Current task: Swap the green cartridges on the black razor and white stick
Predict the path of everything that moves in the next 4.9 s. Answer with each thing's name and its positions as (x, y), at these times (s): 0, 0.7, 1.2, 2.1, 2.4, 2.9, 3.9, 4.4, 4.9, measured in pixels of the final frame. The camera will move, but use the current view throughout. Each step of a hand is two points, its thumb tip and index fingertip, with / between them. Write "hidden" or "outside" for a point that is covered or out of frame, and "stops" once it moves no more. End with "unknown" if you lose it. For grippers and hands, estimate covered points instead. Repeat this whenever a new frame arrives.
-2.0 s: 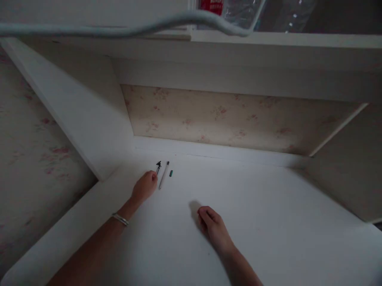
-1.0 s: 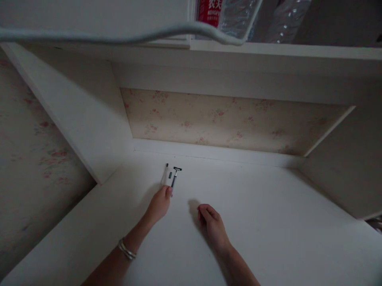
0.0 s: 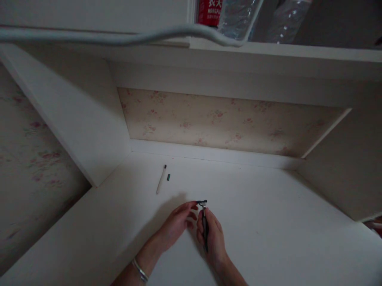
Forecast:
black razor handle: (205, 227) (201, 232) (205, 214) (208, 200) (207, 199) (205, 202) stops
green razor cartridge: (202, 202) (195, 207) (184, 197) (191, 208) (191, 208) (192, 209) (195, 215) (197, 215) (197, 211)
left hand: (191, 207)/(198, 205) (190, 209)/(198, 208) (183, 200)/(187, 197) (194, 214)/(189, 204) (194, 214)/(189, 204) (194, 215)/(189, 204) (197, 222)/(194, 209) (192, 217)/(198, 210) (189, 213)/(193, 210)
right hand: (207, 208)/(202, 221) (200, 213)/(197, 228) (205, 209)/(200, 210) (208, 199)/(207, 200) (206, 197)/(207, 198) (207, 195)/(207, 197) (201, 216)/(200, 225) (204, 215)/(203, 223) (207, 204)/(201, 211)

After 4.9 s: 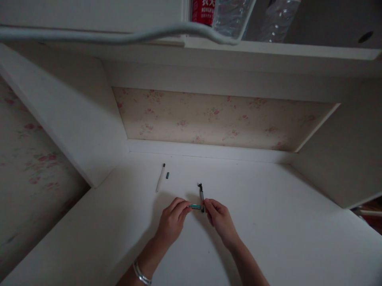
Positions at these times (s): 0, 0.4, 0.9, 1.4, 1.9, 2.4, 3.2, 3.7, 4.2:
green razor cartridge: (196, 207) (186, 202) (183, 196) (181, 192) (185, 195) stops
white toothbrush-like stick: (161, 177) (161, 177) (161, 179) (194, 182) (194, 212) (194, 212) (195, 211) (191, 214) (191, 214)
left hand: (188, 208)/(193, 205) (179, 204)/(182, 198) (178, 198)/(180, 195) (177, 197)/(178, 193) (181, 197)/(182, 196) stops
right hand: (205, 199)/(200, 207) (167, 193)/(166, 188) (155, 191)/(156, 187) (191, 198)/(195, 183) (194, 217)/(194, 230) (195, 218)/(191, 226) (195, 217)/(192, 227) (192, 219)/(189, 229) (192, 219)/(190, 228)

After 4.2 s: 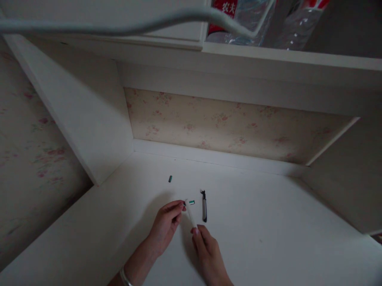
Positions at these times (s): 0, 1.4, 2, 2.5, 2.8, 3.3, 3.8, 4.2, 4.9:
right hand: (195, 228)/(191, 238) (193, 231)/(188, 239) (196, 229)/(191, 237) (194, 229)/(189, 238) (193, 230)/(189, 240) (198, 228)/(193, 237) (196, 229)/(189, 230) (198, 226)/(191, 228) (194, 229)/(187, 227)

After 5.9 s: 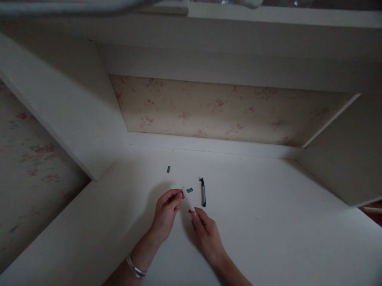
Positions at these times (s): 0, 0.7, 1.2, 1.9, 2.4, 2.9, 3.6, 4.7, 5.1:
green razor cartridge: (187, 191) (185, 190) (186, 190) (185, 191) (184, 191) (186, 189) (187, 191) (195, 200) (197, 207)
white toothbrush-like stick: (193, 209) (196, 207) (193, 209) (194, 208) (196, 207) (238, 195) (261, 198) stops
left hand: (182, 194)/(183, 193) (181, 193)/(181, 192) (181, 194)/(181, 192) (181, 193)/(181, 192) (180, 192)/(181, 192) (180, 193)/(180, 190) (182, 194)/(182, 192) (190, 199)/(191, 199) (195, 203)/(196, 205)
right hand: (194, 213)/(188, 214) (196, 212)/(190, 215) (193, 215)/(187, 217) (195, 213)/(189, 218) (197, 212)/(192, 214) (238, 198)/(235, 196) (263, 199)/(261, 198) (225, 207)/(220, 198) (206, 211)/(199, 204)

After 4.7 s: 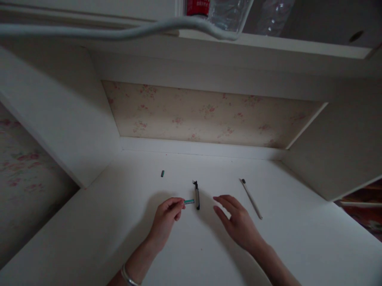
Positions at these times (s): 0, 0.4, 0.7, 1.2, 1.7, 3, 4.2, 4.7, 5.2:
black razor handle: (197, 195) (197, 195) (197, 195) (197, 195) (197, 195) (202, 194) (193, 217) (192, 221) (192, 221)
green razor cartridge: (189, 202) (191, 208) (199, 205) (259, 195) stops
green razor cartridge: (162, 173) (162, 173) (162, 173) (162, 173) (162, 173) hidden (179, 196) (183, 201) (182, 203)
left hand: (184, 202)/(185, 202) (189, 206)/(191, 208) (186, 202)/(191, 203) (189, 206)/(191, 206) (186, 203)/(188, 203) (168, 175)/(170, 174) (174, 201)/(176, 194) (178, 206)/(179, 199) (178, 209)/(181, 196)
right hand: (218, 207)/(213, 199) (199, 212)/(193, 207) (207, 212)/(201, 206) (260, 197)/(262, 197) (261, 197)/(264, 197) (203, 186)/(199, 183) (192, 204)/(190, 218) (188, 209)/(184, 221) (188, 210)/(186, 224)

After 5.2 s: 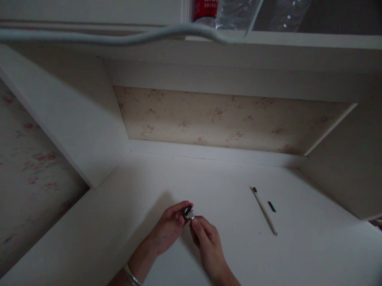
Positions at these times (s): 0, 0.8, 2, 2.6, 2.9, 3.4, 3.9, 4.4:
left hand: (183, 218)/(186, 203) (182, 222)/(187, 205) (182, 221)/(186, 203) (182, 218)/(186, 202) (184, 219)/(187, 202) (182, 225)/(186, 206) (182, 226)/(187, 207) (184, 229)/(187, 220)

